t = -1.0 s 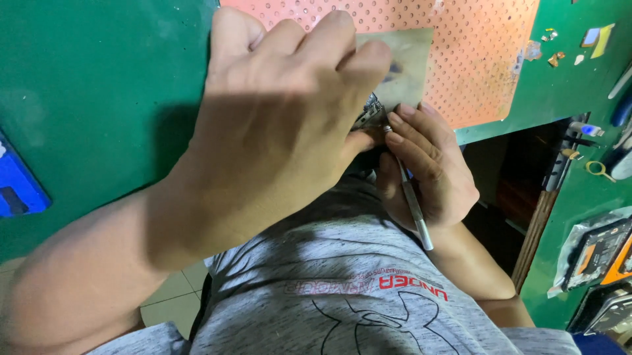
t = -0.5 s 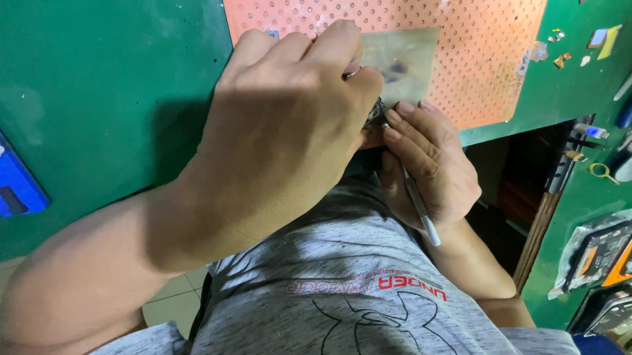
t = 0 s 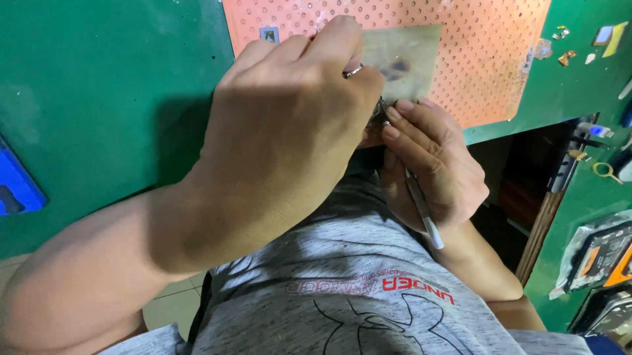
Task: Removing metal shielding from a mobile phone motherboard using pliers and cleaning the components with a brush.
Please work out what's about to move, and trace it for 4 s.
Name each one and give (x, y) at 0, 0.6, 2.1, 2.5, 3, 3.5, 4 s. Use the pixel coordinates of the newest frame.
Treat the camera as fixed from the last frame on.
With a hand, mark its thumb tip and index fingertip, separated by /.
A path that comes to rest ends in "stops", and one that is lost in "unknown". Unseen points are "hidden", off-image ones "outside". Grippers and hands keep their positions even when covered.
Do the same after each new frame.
silver precision craft knife: (413, 183) (419, 188) (421, 189) (435, 191) (419, 179) stops
phone motherboard: (376, 108) (376, 109) (375, 110) (386, 95) (384, 88) (377, 87) (377, 86)
left hand: (331, 91)/(334, 119) (344, 89)/(335, 120) (333, 108)/(333, 125) (371, 98)/(380, 85) (330, 65)/(395, 63) (345, 81)/(361, 94) (335, 87)/(354, 105)
right hand: (393, 147)/(388, 136) (396, 156)/(392, 143) (395, 158)/(392, 141) (411, 167)/(408, 145) (397, 150)/(395, 129) (396, 147)/(390, 130) (396, 143)/(391, 129)

